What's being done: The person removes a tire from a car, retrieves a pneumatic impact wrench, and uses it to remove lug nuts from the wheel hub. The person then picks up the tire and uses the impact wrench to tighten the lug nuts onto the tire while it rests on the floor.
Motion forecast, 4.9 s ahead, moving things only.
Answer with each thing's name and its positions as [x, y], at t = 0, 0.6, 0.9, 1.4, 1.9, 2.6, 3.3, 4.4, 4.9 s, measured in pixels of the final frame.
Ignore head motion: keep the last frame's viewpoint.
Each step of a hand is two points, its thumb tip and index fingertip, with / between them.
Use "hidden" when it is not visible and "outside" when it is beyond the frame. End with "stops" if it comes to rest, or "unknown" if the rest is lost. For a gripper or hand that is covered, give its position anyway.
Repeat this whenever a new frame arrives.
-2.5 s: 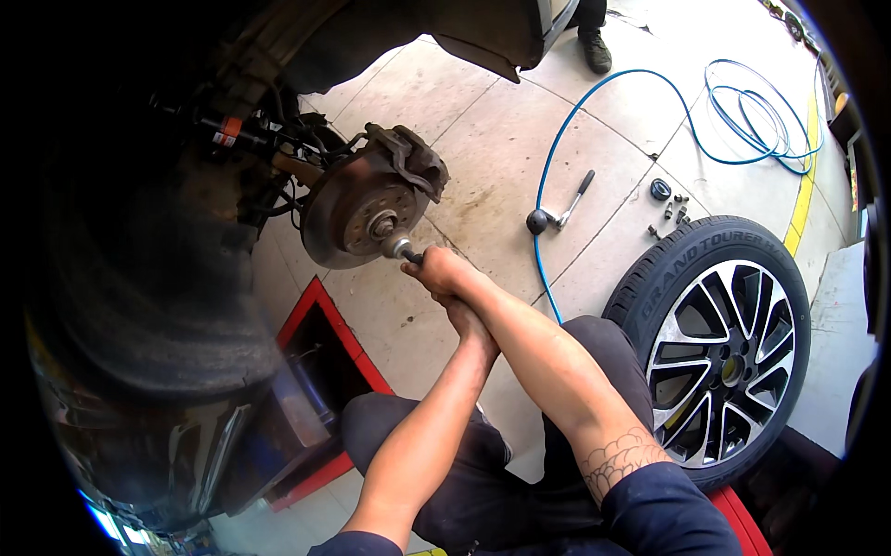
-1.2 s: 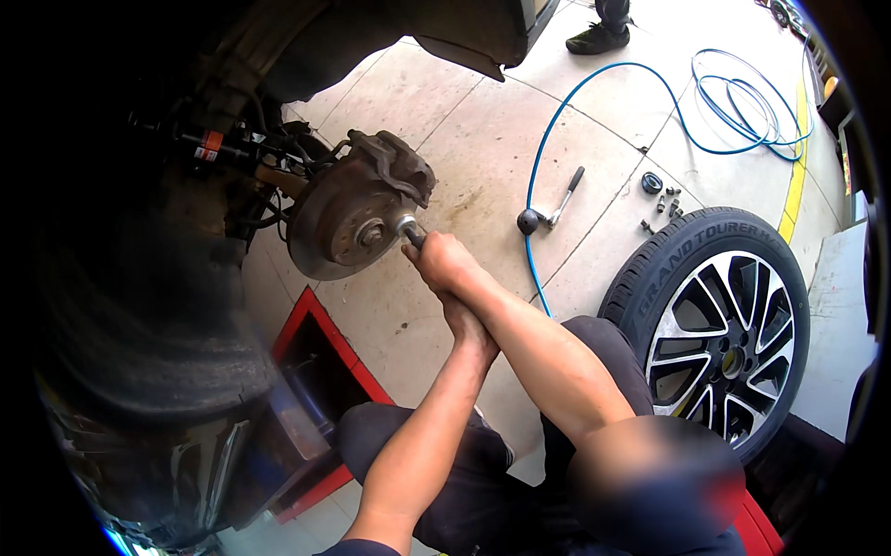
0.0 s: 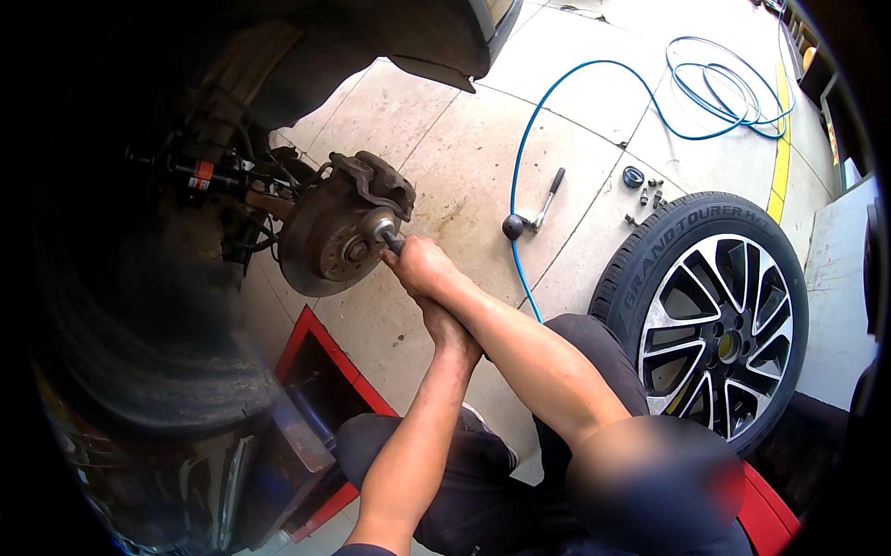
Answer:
pneumatic grinder with wire cup brush: [400, 247] [399, 250] [393, 252] [391, 256] [399, 264] [389, 271] stops
left hand: [431, 276]/[451, 269] [419, 284]/[443, 273] [427, 285]/[440, 274] [418, 287]/[432, 279] [403, 296]/[435, 302] [382, 308]/[420, 330] [384, 307]/[420, 330] [389, 309]/[419, 325] [381, 309]/[412, 329]
right hand: [379, 255]/[406, 264] [375, 256]/[400, 264] [371, 256]/[396, 267] [371, 258]/[394, 266] [377, 258]/[401, 268] [366, 260]/[390, 272] stops

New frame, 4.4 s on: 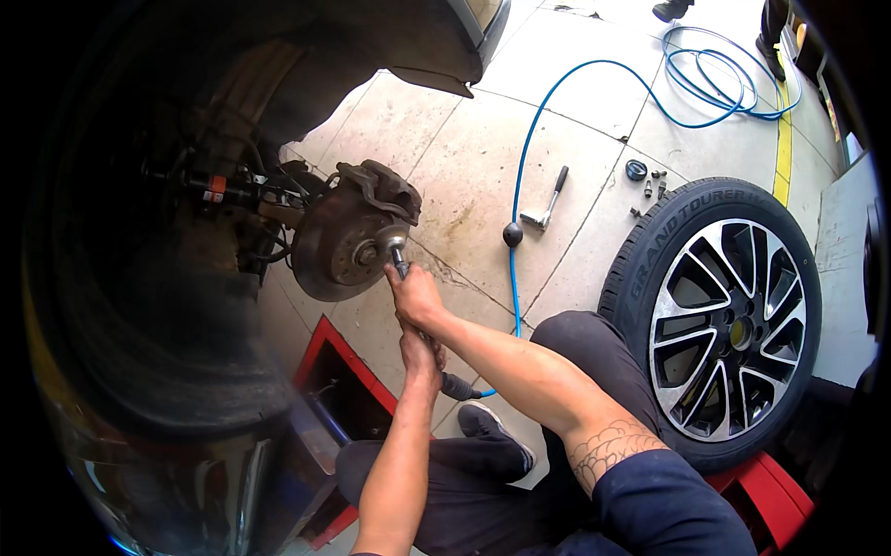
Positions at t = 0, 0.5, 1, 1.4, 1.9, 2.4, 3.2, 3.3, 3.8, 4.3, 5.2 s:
pneumatic grinder with wire cup brush: [406, 274] [402, 276] [400, 277] [399, 275] [401, 277] [405, 280] [406, 291] [405, 291] [396, 304] [408, 296] [381, 298]
left hand: [400, 312]/[431, 327] [393, 312]/[424, 331] [390, 312]/[419, 334] [390, 314]/[419, 333] [392, 316]/[418, 336] [396, 317]/[417, 340] [398, 321]/[424, 345] [399, 321]/[427, 343] [399, 329]/[431, 347] [408, 319]/[439, 341] [397, 320]/[438, 325]
right hand: [384, 266]/[404, 280] [382, 264]/[403, 277] [380, 264]/[400, 276] [381, 264]/[400, 276] [382, 265]/[402, 277] [385, 268]/[403, 284] [386, 282]/[403, 303] [386, 284]/[405, 308] [374, 298]/[394, 320] [387, 288]/[407, 310] [360, 297]/[384, 313]

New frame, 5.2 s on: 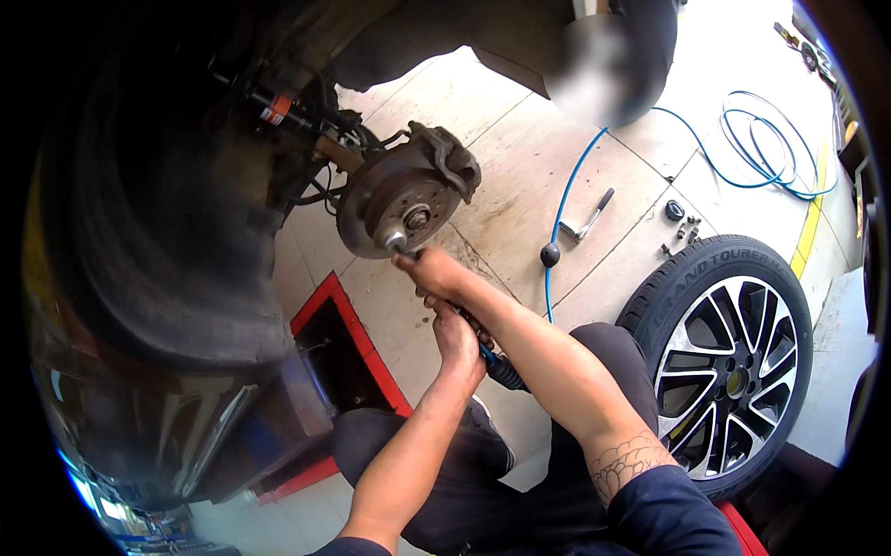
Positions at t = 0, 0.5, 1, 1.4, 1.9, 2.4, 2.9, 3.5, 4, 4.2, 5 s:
pneumatic grinder with wire cup brush: [418, 265] [415, 256] [416, 243] [412, 237] [403, 237] [391, 249] [391, 251] [392, 253] [399, 243] [399, 245] [395, 254]
left hand: [430, 291]/[469, 306] [452, 280]/[479, 280] [484, 269]/[457, 265] [480, 287]/[463, 271] [467, 302]/[462, 287] [450, 317]/[448, 304] [459, 311]/[458, 300] [457, 308]/[458, 298] stops
right hand: [395, 260]/[413, 282] [391, 258]/[417, 271] [396, 250]/[412, 257] [398, 251]/[412, 250] [394, 250]/[411, 244] [390, 256]/[404, 250] [389, 256]/[406, 251] stops

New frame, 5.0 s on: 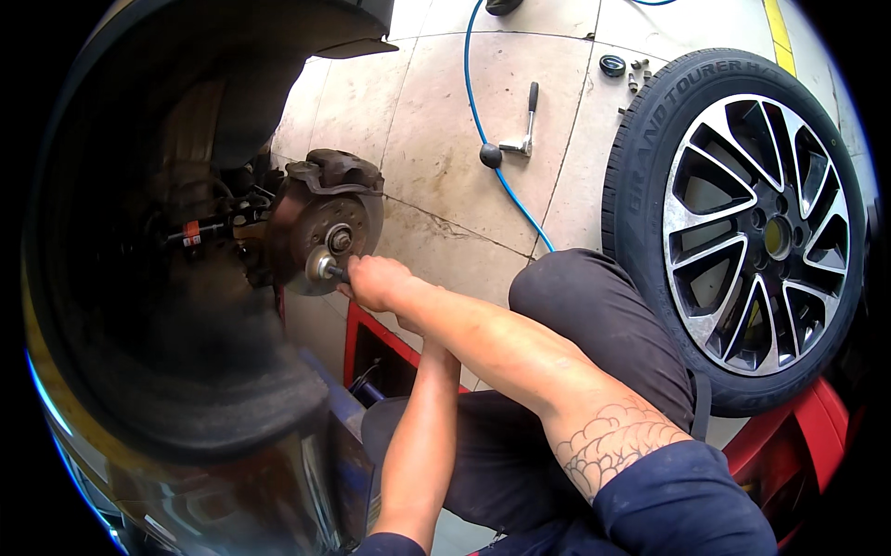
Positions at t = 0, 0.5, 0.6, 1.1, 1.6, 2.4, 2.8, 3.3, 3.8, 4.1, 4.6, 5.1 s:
pneumatic grinder with wire cup brush: [347, 277] [349, 280] [348, 278] [349, 280] [353, 282] [351, 277] [347, 259] [365, 235] [366, 235] [358, 242] [348, 262] [366, 239]
left hand: [426, 294]/[430, 279] [421, 293]/[428, 278] [421, 293]/[428, 277] [418, 292]/[426, 276] [415, 292]/[424, 274] [407, 286]/[418, 266] [403, 277]/[416, 255] [410, 266]/[425, 245] [408, 269]/[422, 249] stops
right hand: [341, 289]/[359, 274] [344, 291]/[360, 277] [343, 290]/[360, 277] [343, 293]/[362, 280] [351, 296]/[365, 285] [338, 297]/[360, 271] [335, 274]/[357, 257] [345, 248]/[369, 239] [343, 251]/[368, 241] [338, 262]/[362, 250] [338, 266]/[362, 254] [349, 248]/[373, 238]

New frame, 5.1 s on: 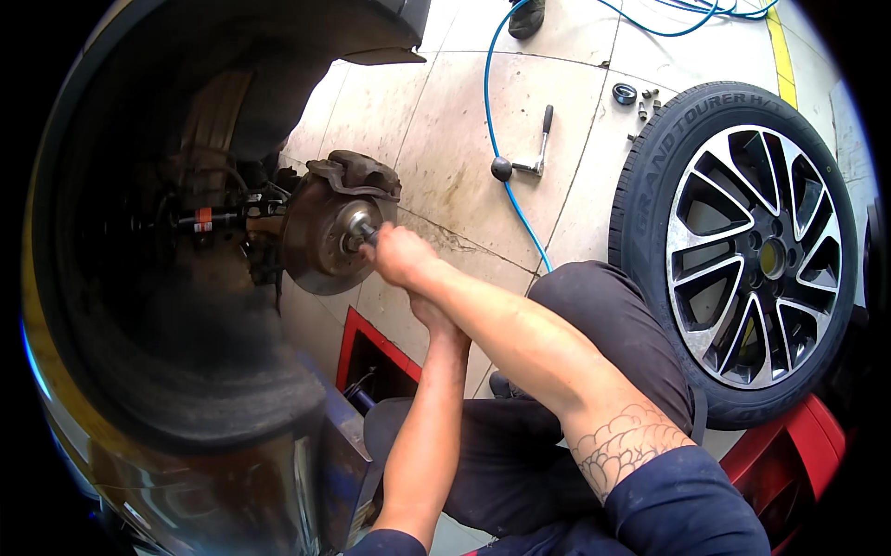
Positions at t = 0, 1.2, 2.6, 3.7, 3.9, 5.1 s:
pneumatic grinder with wire cup brush: [379, 243] [387, 241] [367, 261] [363, 282] stops
left hand: [416, 281]/[430, 259] [414, 279]/[430, 254] [405, 298]/[416, 272] unknown
right hand: [363, 251]/[386, 243] [367, 251]/[391, 244] [353, 269]/[376, 251] [355, 292]/[374, 278] [355, 293]/[376, 280] [356, 297]/[373, 286]

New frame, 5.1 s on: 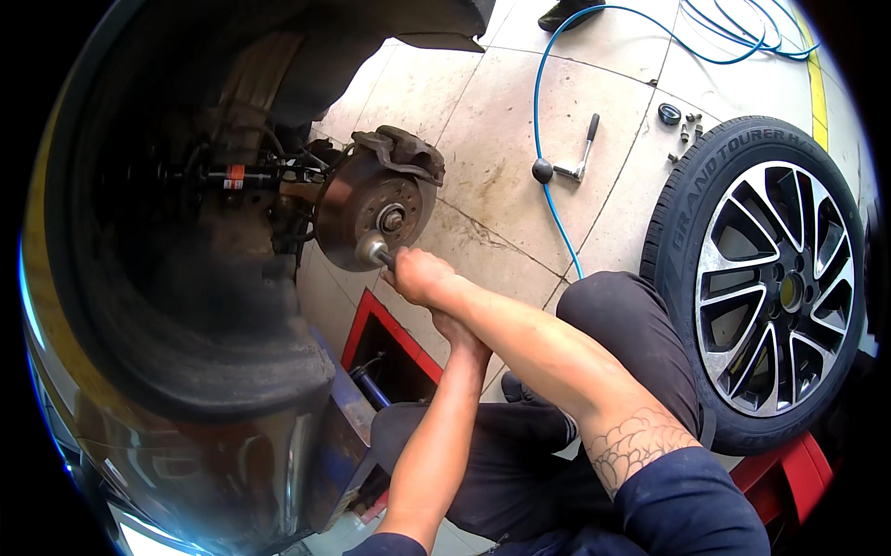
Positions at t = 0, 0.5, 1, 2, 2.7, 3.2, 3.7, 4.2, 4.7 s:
pneumatic grinder with wire cup brush: [394, 267] [387, 268] [407, 264] [523, 249] [435, 330] [452, 194] [631, 135] [505, 313] [503, 315]
car tire on alloy wheel: [767, 285] [767, 285] [767, 285] [767, 277] [723, 300] [691, 353] [723, 368] [677, 435] [607, 468]
left hand: [443, 292]/[457, 273] [443, 288]/[455, 272] [444, 280]/[462, 269] [505, 282]/[541, 311] [443, 364]/[448, 378] [461, 259]/[478, 280] [624, 195]/[609, 236] [491, 351]/[491, 363] [486, 356]/[480, 366]
right hand: [386, 276]/[403, 266] [381, 275]/[401, 265] [389, 276]/[405, 262] [707, 247]/[735, 262] [745, 339]/[750, 367] [844, 311]/[802, 332] unknown

